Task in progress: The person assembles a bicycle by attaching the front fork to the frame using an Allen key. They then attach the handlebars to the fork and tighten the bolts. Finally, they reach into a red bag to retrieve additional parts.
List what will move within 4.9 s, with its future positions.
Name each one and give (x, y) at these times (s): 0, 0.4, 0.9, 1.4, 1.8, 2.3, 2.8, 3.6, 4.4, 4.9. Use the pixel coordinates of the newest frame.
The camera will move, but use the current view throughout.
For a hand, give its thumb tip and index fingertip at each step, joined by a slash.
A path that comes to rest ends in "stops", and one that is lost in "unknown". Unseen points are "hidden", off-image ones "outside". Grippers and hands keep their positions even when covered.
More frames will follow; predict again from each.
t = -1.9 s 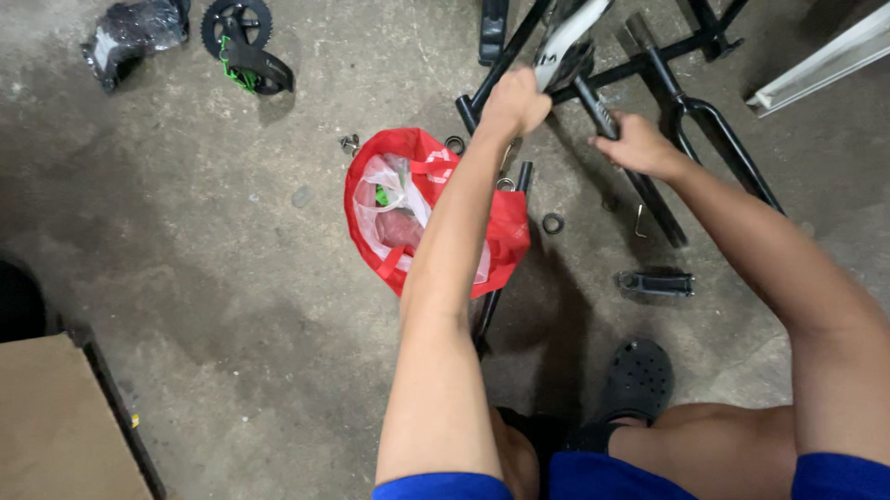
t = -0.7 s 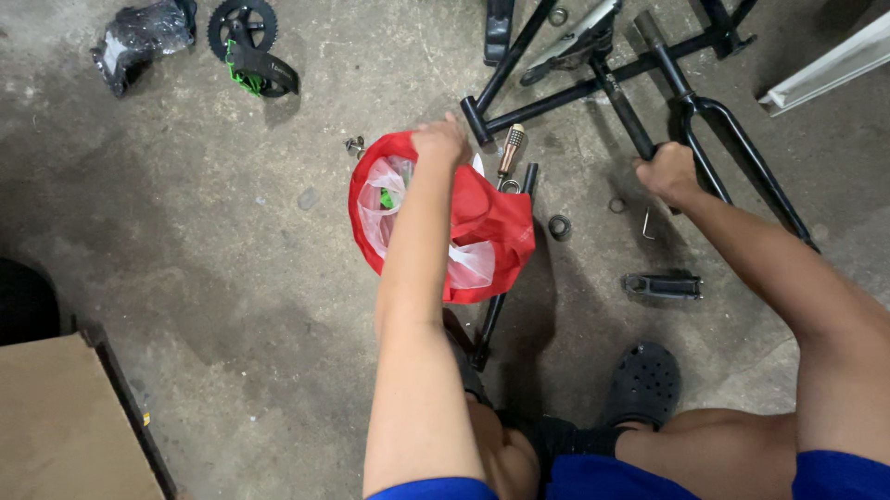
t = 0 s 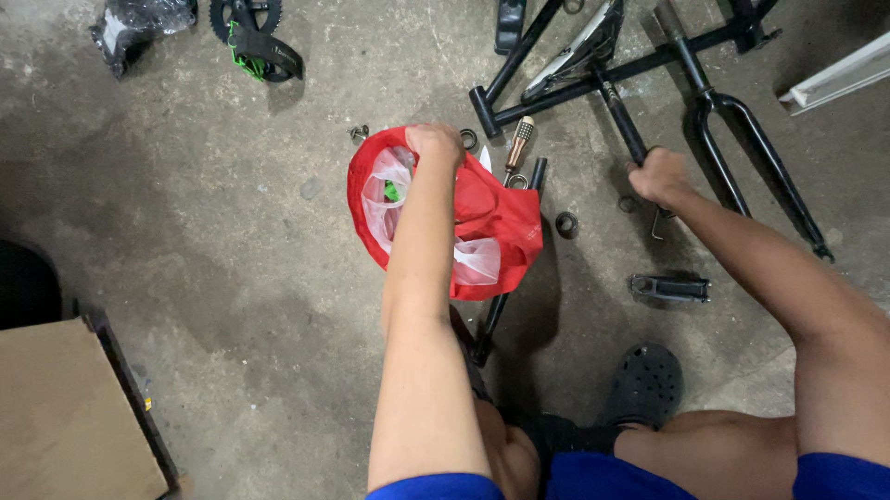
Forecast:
red tote bag with white plastic liner: (442, 212) (449, 209) (444, 201) (443, 204) (454, 189) (447, 203) (449, 202) (457, 204) (460, 201) (452, 197)
black and white bicycle saddle with seatpost: (608, 90) (597, 98) (584, 88) (569, 115) stops
left hand: (458, 157)/(448, 145) (455, 133)/(447, 123) (434, 162)/(438, 158) (421, 179)/(441, 155) (438, 156)/(439, 131) (418, 173)/(430, 137) (439, 157)/(444, 120) (429, 189)/(458, 155) (452, 190)/(475, 160) (458, 201)/(473, 160)
right hand: (628, 167)/(650, 172) (607, 185)/(630, 168) (593, 198)/(607, 169) (463, 260)/(453, 256) (534, 212)/(513, 181) (521, 283)/(468, 226) (501, 252)/(473, 240) (517, 278)/(470, 234) (515, 252)/(492, 225) (499, 237)/(480, 220)

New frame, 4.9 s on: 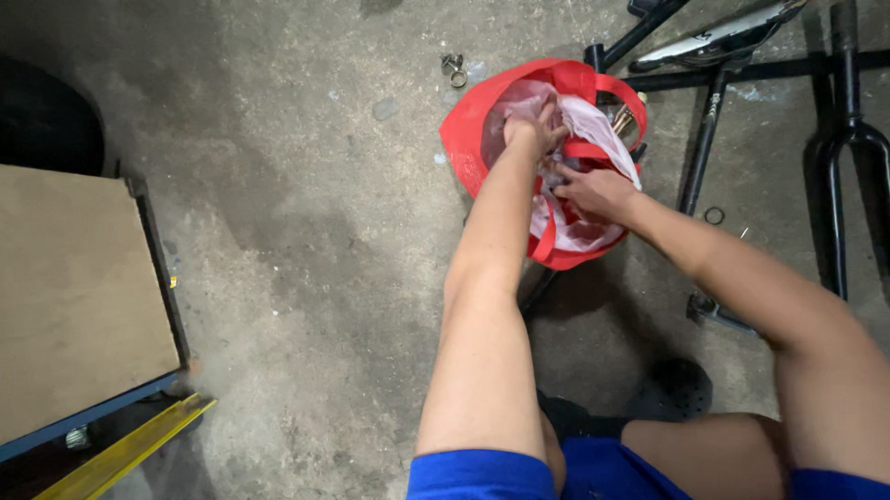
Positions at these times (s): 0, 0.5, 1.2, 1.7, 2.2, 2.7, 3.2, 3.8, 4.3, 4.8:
red tote bag with white plastic liner: (545, 160) (552, 151) (551, 148) (552, 153) (553, 150) (559, 140) (567, 142) (543, 156) (557, 110) (497, 85)
left hand: (542, 167)/(568, 128) (531, 155)/(556, 131) (523, 158)/(535, 144) (520, 158)/(529, 146) (526, 163)/(554, 130) (514, 115)/(558, 83) (528, 55)/(515, 8) (465, 110)/(450, 92) (435, 40)/(429, 36) (370, 66)/(365, 68)
right hand: (578, 215)/(562, 192) (605, 205)/(597, 193) (597, 215)/(582, 205) (589, 214)/(581, 199) (587, 210)/(582, 199) (598, 179)/(596, 174) (648, 169)/(645, 149) (603, 208)/(622, 174) (655, 84)/(664, 81) (615, 58)/(603, 39)

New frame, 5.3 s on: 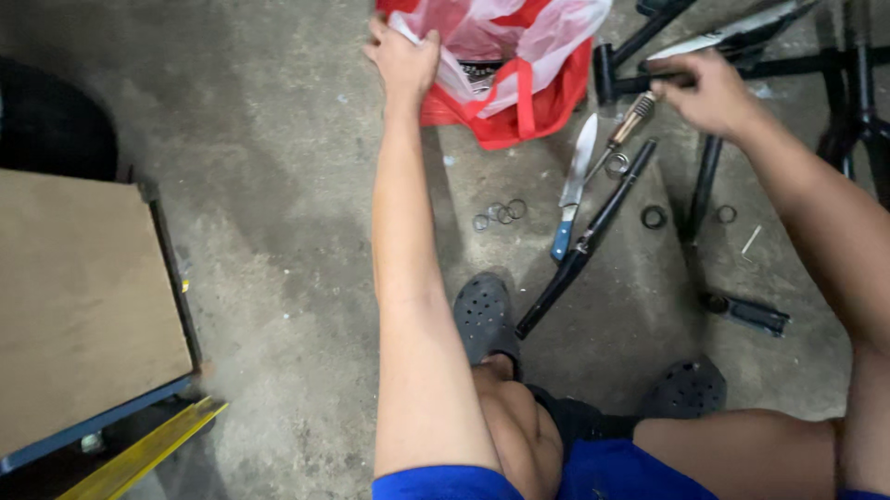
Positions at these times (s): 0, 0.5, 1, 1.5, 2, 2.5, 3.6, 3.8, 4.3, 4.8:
red tote bag with white plastic liner: (494, 58) (486, 45) (480, 40) (483, 62) (484, 63) (489, 59) (478, 58) (478, 59) (477, 68) (477, 68)
thin black spacer ring: (726, 214) (726, 214) (726, 214) (726, 214) (730, 198) (725, 201) (724, 194) (720, 194) (709, 197) (686, 184)
left hand: (433, 31)/(378, 13) (588, 82)/(603, 30) (619, 94)/(634, 78) (550, 122)/(565, 82) (502, 91)/(514, 63) (494, 99)/(513, 55) (460, 93)/(464, 47) (514, 84)/(526, 59) (579, 129)/(582, 125) (579, 118)/(573, 113)
right hand: (655, 95)/(652, 70) (706, 225)/(695, 201) (757, 218)/(749, 201) (741, 219)/(735, 192) (728, 219)/(712, 188) (722, 223)/(709, 189) (719, 217)/(709, 188) (714, 216)/(708, 191) (698, 213)/(694, 193) (671, 202)/(673, 182)

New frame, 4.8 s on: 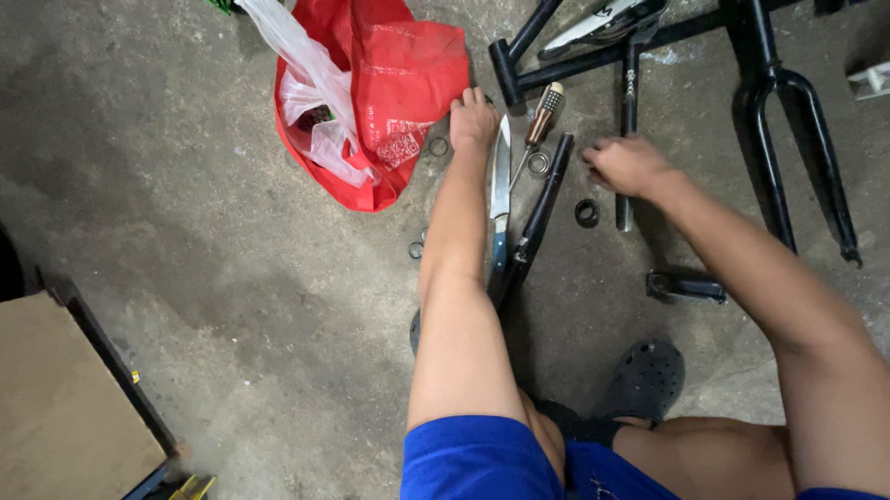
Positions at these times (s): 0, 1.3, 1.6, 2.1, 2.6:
thin metal washer ring: hidden hidden hidden (472, 136) (449, 111)
left hand: (489, 116)/(483, 112) (459, 135)/(463, 120) (466, 145)/(469, 117) (471, 160)/(474, 127) (449, 146)/(458, 109)
right hand: (593, 179)/(591, 158) (575, 178)/(571, 153) (575, 176)/(573, 152) (579, 177)/(578, 156) (583, 182)/(579, 157)

